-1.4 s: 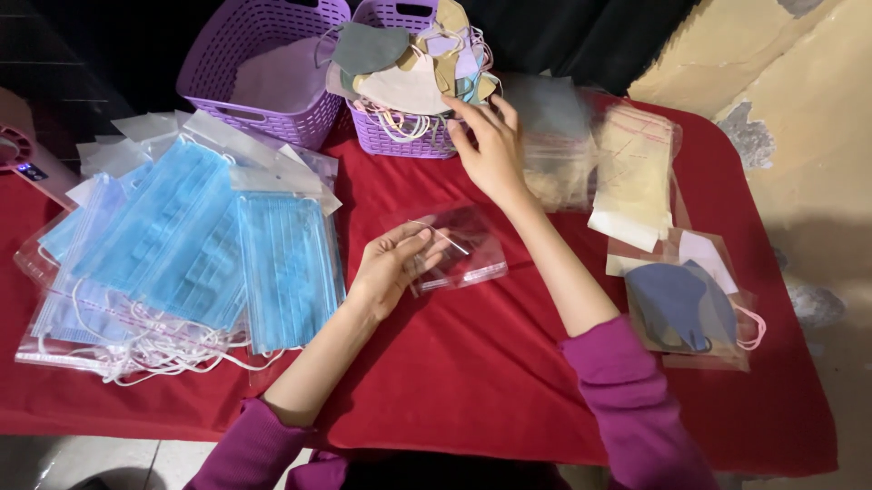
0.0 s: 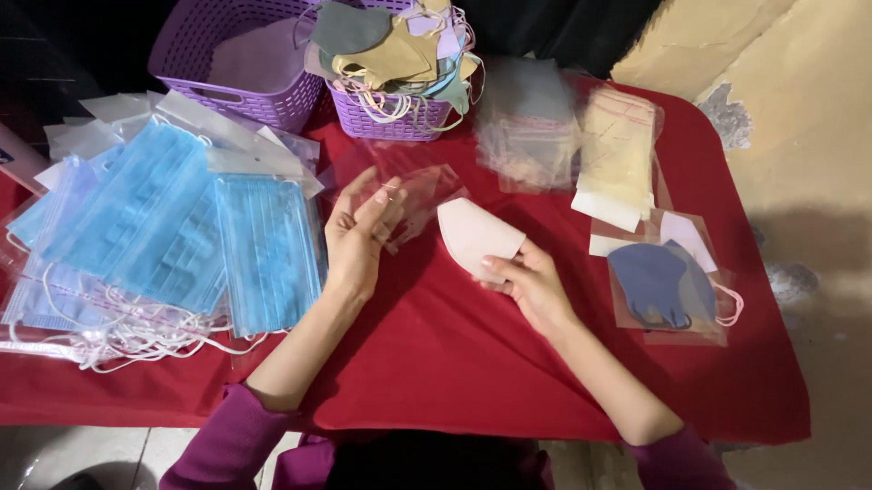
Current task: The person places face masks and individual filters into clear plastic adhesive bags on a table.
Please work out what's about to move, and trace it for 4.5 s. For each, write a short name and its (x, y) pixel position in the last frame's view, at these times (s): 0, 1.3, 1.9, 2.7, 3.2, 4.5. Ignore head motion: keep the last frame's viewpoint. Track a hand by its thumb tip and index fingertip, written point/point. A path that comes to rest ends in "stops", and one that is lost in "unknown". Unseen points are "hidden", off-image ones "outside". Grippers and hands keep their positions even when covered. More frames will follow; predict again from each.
pale pink face mask: (477, 238) (458, 260) (464, 268) (472, 254) stops
clear plastic adhesive bag: (413, 201) (421, 189) (431, 195) (432, 196) (427, 191) (444, 196)
left hand: (385, 193)/(372, 168) (418, 217)/(408, 178) (426, 223)/(417, 184) (446, 244)/(431, 185) (442, 248)/(429, 193) (445, 246)/(439, 192)
right hand: (486, 261)/(491, 237) (466, 267)/(474, 238) (476, 261)/(483, 233) (492, 249)/(497, 232) (499, 246)/(539, 211) (522, 235)/(520, 221)

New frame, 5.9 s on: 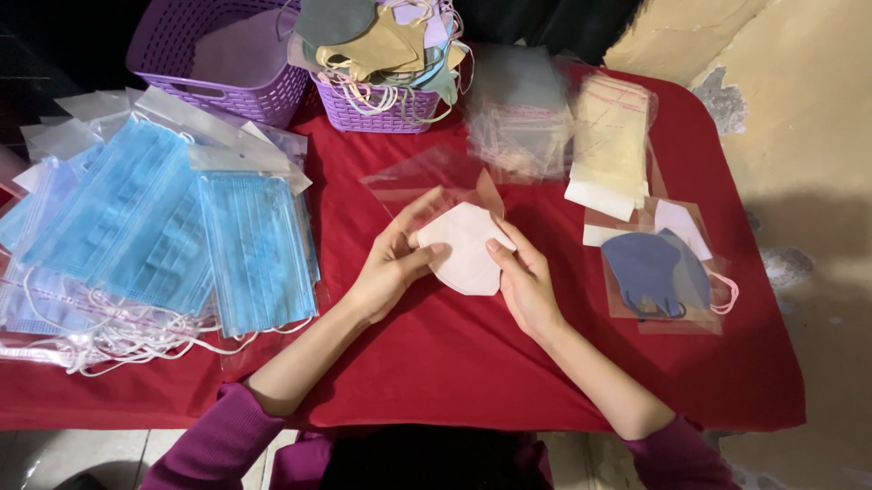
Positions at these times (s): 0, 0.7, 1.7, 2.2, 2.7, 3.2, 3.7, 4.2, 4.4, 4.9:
pale pink face mask: (465, 248) (473, 243) (465, 244) (443, 223) (445, 221) (444, 224) (442, 237) (448, 224) (439, 220) (449, 226)
clear plastic adhesive bag: (431, 192) (436, 198) (440, 213) (415, 200) (420, 204) (437, 226) (449, 222) (440, 220) (434, 214) (445, 231)
left hand: (443, 246)/(437, 189) (446, 253)/(442, 197) (463, 266)/(455, 211) (446, 244)/(429, 189) (449, 251)/(433, 201) (447, 243)/(449, 213) (445, 243)/(451, 232) (443, 235)/(449, 228) (434, 230)/(439, 215) (454, 248)/(455, 221)
right hand: (486, 243)/(485, 214) (498, 232)/(491, 215) (497, 236)/(497, 229) (483, 251)/(481, 244) (487, 247)/(485, 238) (478, 256)/(480, 251) (461, 282)/(455, 239) (472, 271)/(473, 224) (482, 254)/(478, 234) (486, 250)/(489, 221)

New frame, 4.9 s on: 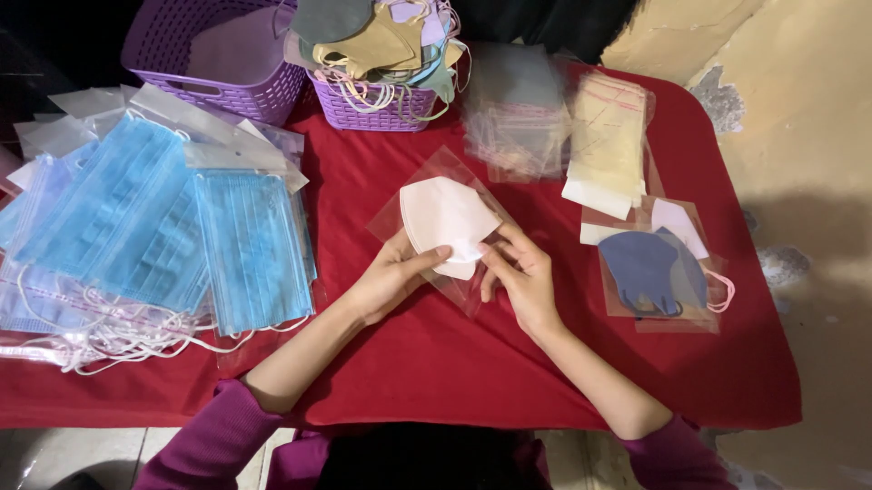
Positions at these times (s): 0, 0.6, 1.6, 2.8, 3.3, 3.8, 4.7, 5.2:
pale pink face mask: (447, 223) (447, 233) (644, 232) (652, 231) stops
clear plastic adhesive bag: (443, 229) (441, 233) (649, 230) stops
tan face mask: (368, 46) (368, 46) (368, 46) (388, 39) (368, 27) (429, 227) (437, 235) (437, 235)
clear plastic adhesive bag: hidden hidden hidden hidden hidden hidden (505, 140) (464, 200)
narrow pack of blue surgical masks: (249, 242) (249, 242) (249, 242) (309, 194) (291, 193) stops
left hand: (452, 245)/(453, 219) (442, 242)/(442, 227) (436, 244)/(452, 226) (373, 66)/(363, 60) (314, 29)/(333, 32) (418, 258)/(418, 247) (420, 235)/(413, 228) (430, 204)/(439, 192)
right hand: (484, 248)/(487, 219) (496, 231)/(501, 201) (670, 208)/(678, 186) (474, 258)/(462, 222) (474, 260)/(463, 224) (528, 199)/(521, 185) (522, 120)/(521, 114) (458, 223)/(450, 201)

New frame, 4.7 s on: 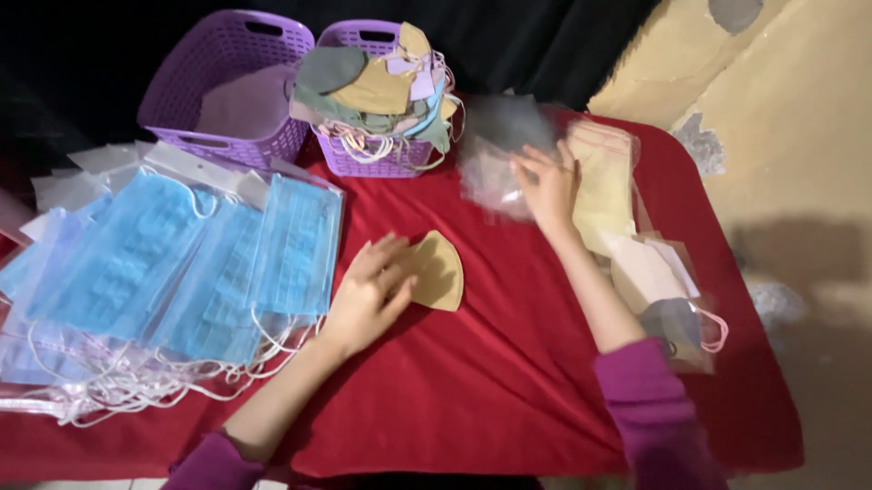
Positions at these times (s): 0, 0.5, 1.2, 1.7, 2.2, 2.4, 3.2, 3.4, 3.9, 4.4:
tan face mask: (431, 272) (431, 272) (432, 273) (449, 264) (488, 246) (486, 241) (471, 249) (463, 257) (450, 268) (442, 255)
clear plastic adhesive bag: (499, 184) (460, 247) (407, 225) (386, 220) (389, 216) (401, 223) (397, 234) (397, 234) (403, 230) (418, 233)
left hand: (417, 280)/(411, 273) (427, 251)/(435, 238) (375, 219)/(381, 203) (349, 208)/(351, 191) (345, 208)/(346, 189) (362, 215)/(364, 197) (397, 234)/(402, 210) (402, 238)/(401, 211) (405, 242)/(400, 205) (410, 248)/(395, 205)
right hand: (514, 165)/(513, 160) (454, 269)/(446, 248) (448, 296)/(464, 253) (467, 280)/(484, 243) (499, 264)/(505, 242) (496, 263)/(503, 241) (476, 272)/(490, 244) (469, 278)/(478, 250) (469, 282)/(469, 262) (465, 284)/(464, 277)

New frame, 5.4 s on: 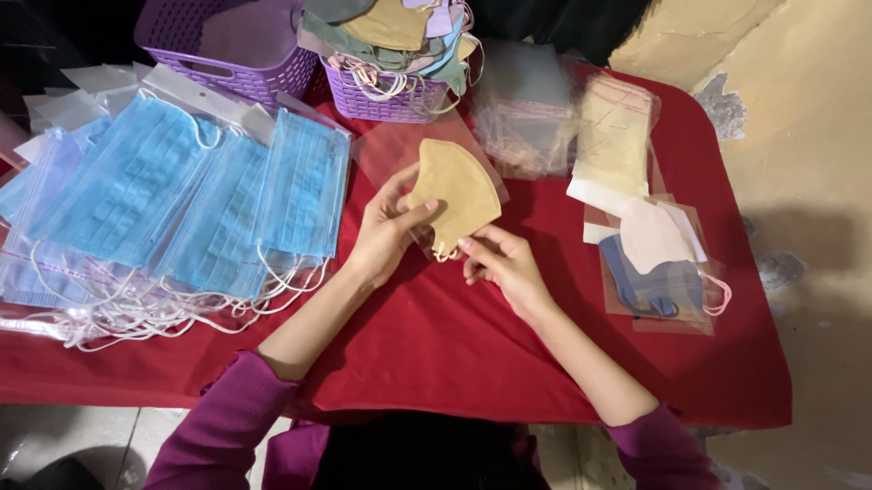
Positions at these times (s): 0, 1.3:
clear plastic adhesive bag: (426, 170) (439, 187)
left hand: (436, 204)/(427, 166) (436, 202)/(442, 179)

